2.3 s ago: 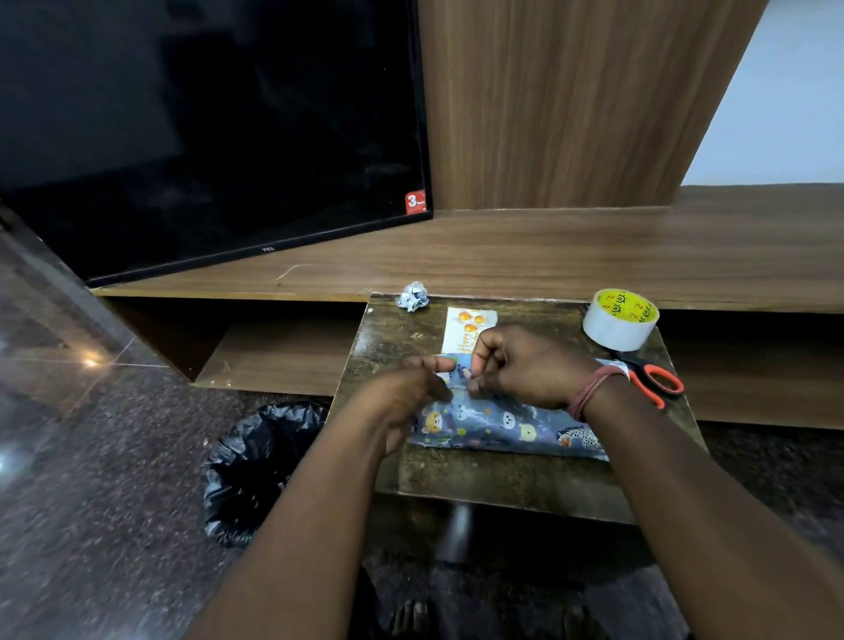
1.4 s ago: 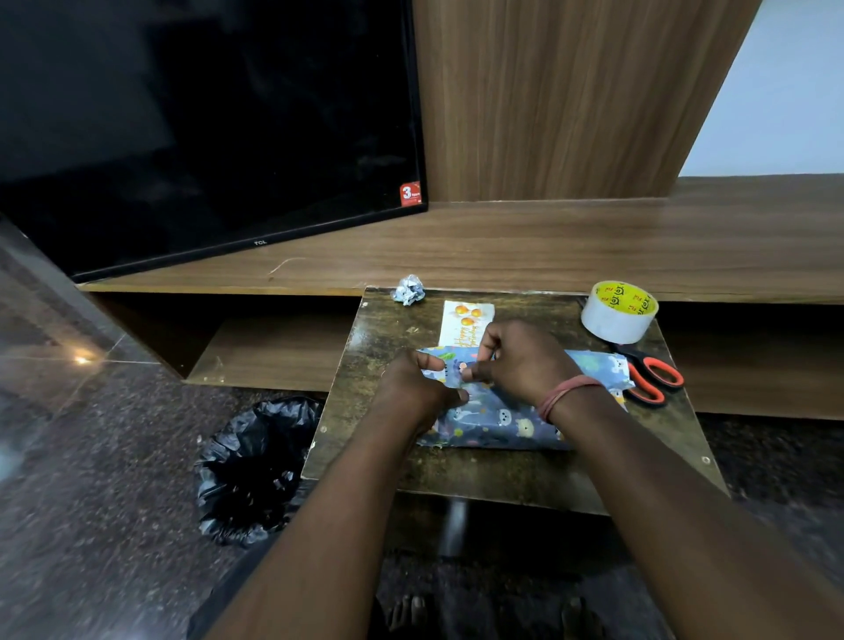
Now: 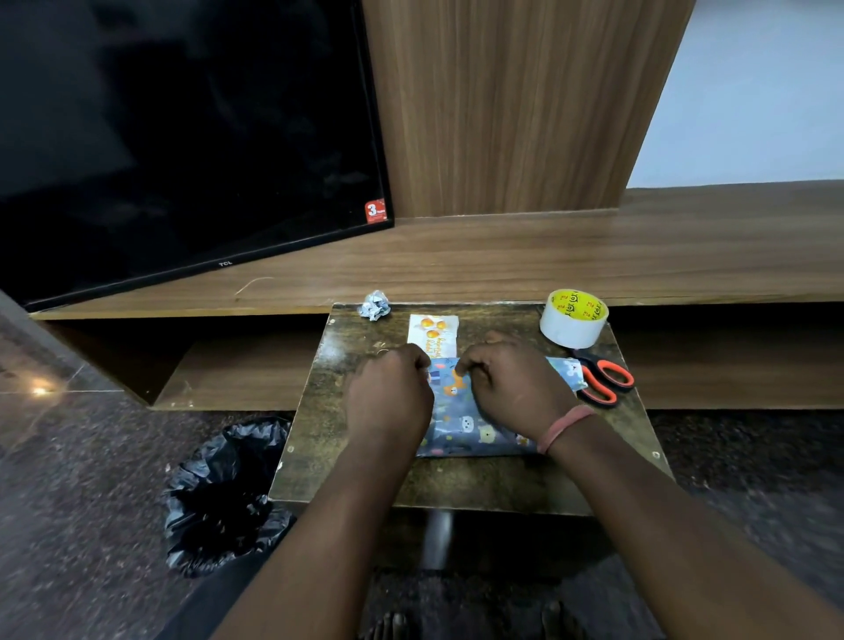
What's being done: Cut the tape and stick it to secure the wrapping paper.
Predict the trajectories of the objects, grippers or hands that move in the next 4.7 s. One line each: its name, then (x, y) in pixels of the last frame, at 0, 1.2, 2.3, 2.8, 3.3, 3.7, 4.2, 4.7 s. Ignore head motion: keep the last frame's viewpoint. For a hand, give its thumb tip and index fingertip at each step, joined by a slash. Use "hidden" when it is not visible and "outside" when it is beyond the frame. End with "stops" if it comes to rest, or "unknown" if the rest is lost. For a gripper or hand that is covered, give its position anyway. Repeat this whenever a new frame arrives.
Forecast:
roll of clear tape with yellow core: (574, 318) (515, 281) (471, 316) (465, 314) (497, 283) (449, 289) (426, 330) (421, 296)
left hand: (416, 368)/(425, 358) (485, 326)/(493, 321) (451, 322)/(471, 320) (440, 318)/(437, 304) (462, 289)/(471, 288) (416, 274)/(438, 302) (444, 302)/(454, 318) (442, 315)/(433, 300)
right hand: (483, 368)/(459, 371) (533, 285)/(534, 278) (509, 311)/(502, 311) (496, 300)/(488, 307) (481, 311)/(479, 320) (457, 345)/(452, 344) (475, 338)/(464, 342) (447, 337)/(443, 340)

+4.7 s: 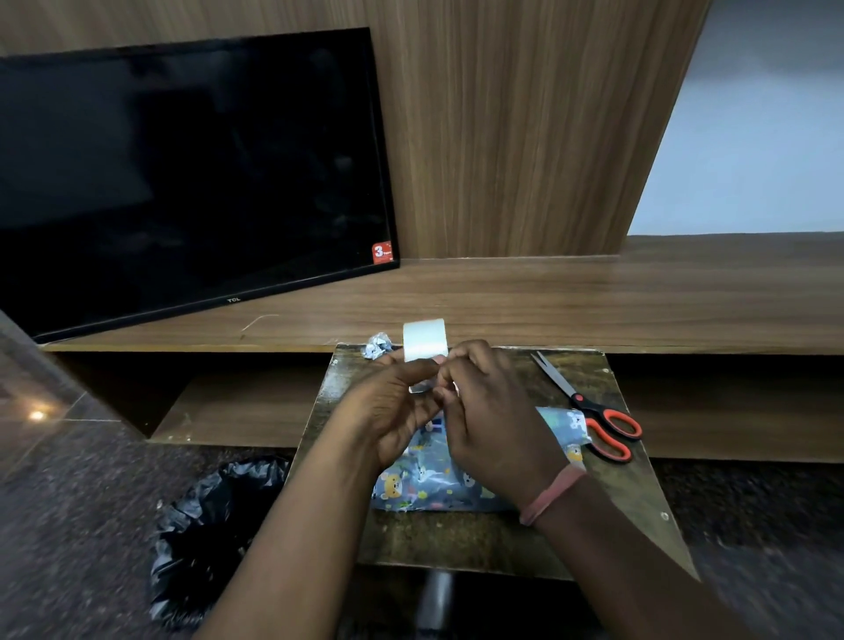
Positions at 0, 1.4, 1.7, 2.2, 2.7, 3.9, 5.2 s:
roll of clear tape with yellow core: (425, 347) (492, 355) (487, 349) (488, 346) (499, 355) (489, 344) (494, 342)
left hand: (444, 366)/(436, 349) (446, 381)/(434, 355) (463, 369)/(451, 358) (452, 370)/(423, 348) (471, 377)/(405, 321) (407, 368)/(407, 345) (446, 365)/(446, 364)
right hand: (449, 390)/(446, 392) (501, 341)/(516, 348) (491, 341)/(506, 352) (491, 343)/(497, 354) (507, 348)/(516, 357) (481, 350)/(498, 349) (477, 351)/(497, 350)

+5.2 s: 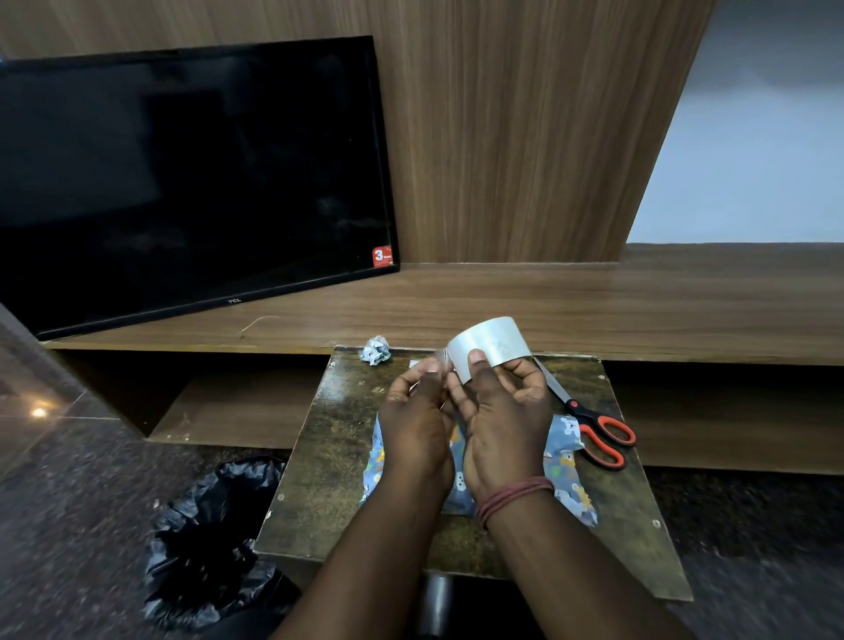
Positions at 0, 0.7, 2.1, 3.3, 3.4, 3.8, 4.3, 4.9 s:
roll of clear tape with yellow core: (488, 347) (455, 358) (454, 381) (452, 367) (457, 358) (464, 408) (468, 429) (470, 382)
left hand: (441, 369)/(441, 368) (420, 349)/(417, 350) (429, 359)/(432, 359) (410, 351)/(419, 355) (413, 349)/(422, 351) (441, 336)/(459, 358) (471, 341)/(468, 377) (496, 366)/(467, 338)
right hand: (471, 356)/(491, 354) (478, 349)/(504, 380) (448, 411)/(452, 350) (544, 381)/(553, 398) (546, 386)/(555, 399) (473, 376)/(469, 349) (475, 360)/(472, 352) (504, 334)/(503, 338)

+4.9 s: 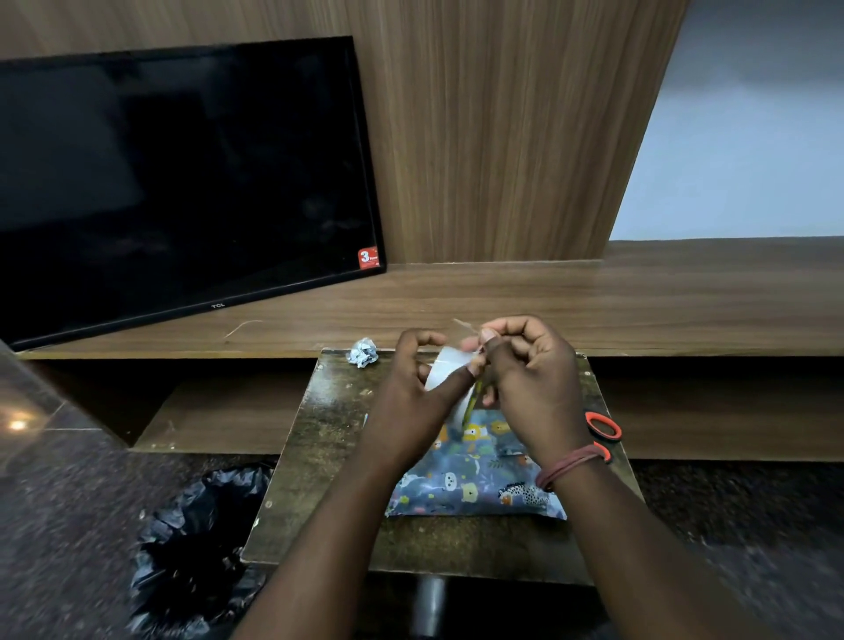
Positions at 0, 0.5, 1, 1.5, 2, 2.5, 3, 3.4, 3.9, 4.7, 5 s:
roll of clear tape with yellow core: (456, 383) (451, 421) (448, 399) (442, 358) (385, 364) (368, 338) (369, 349) (413, 344) (443, 362) (371, 328) (412, 352)
orange and black scissors: (599, 426) (599, 426) (599, 426) (599, 426) (599, 426) (599, 426) (599, 426) (560, 402) (557, 391) (479, 345) (488, 361)
left hand: (482, 365)/(453, 338) (490, 405)/(481, 383) (468, 371)/(438, 347) (472, 381)/(463, 394) (422, 340)/(444, 339) (404, 343)/(411, 342) (386, 361)/(395, 352) (420, 350)/(426, 354) (442, 369)/(445, 358) (386, 353)/(387, 339) (414, 373)/(418, 360)
right hand: (490, 333)/(488, 337) (485, 346)/(486, 346) (498, 339)/(495, 338) (501, 334)/(499, 337) (463, 353)/(463, 349) (438, 383)/(439, 371) (488, 365)/(479, 366) (570, 422)/(586, 422) (563, 410)/(580, 426) (452, 379)/(465, 385) (468, 390)/(480, 408)

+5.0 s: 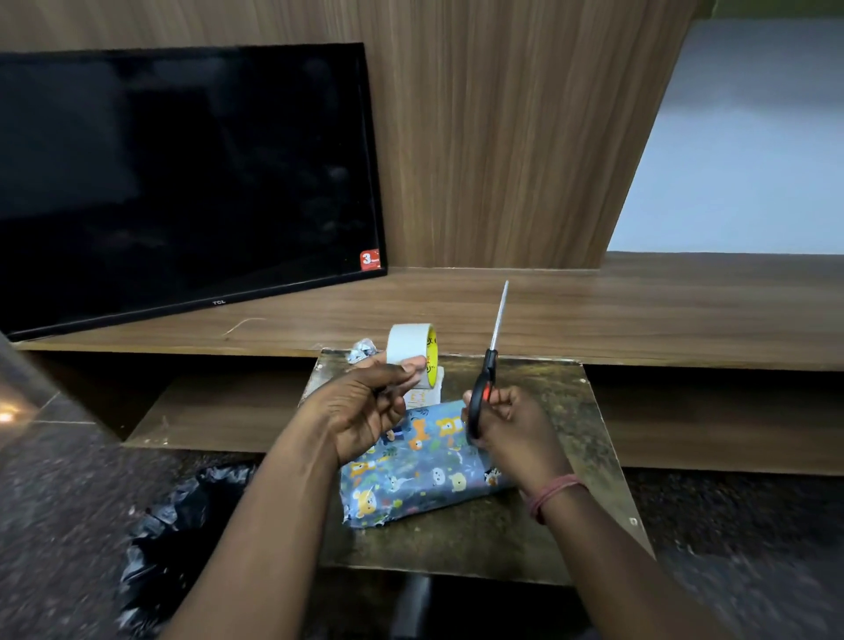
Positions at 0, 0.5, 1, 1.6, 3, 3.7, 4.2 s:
roll of clear tape with yellow core: (413, 354) (412, 335) (441, 313) (448, 326) hidden hidden hidden
orange and black scissors: (489, 364) (483, 369) (544, 343) (569, 339) hidden hidden hidden
left hand: (414, 375)/(419, 363) (390, 345)/(407, 340) (412, 318)/(427, 307) (421, 332)/(437, 316) unknown
right hand: (467, 393)/(478, 411) (482, 411)/(455, 435) (528, 385)/(490, 433) (559, 372)/(516, 426) unknown

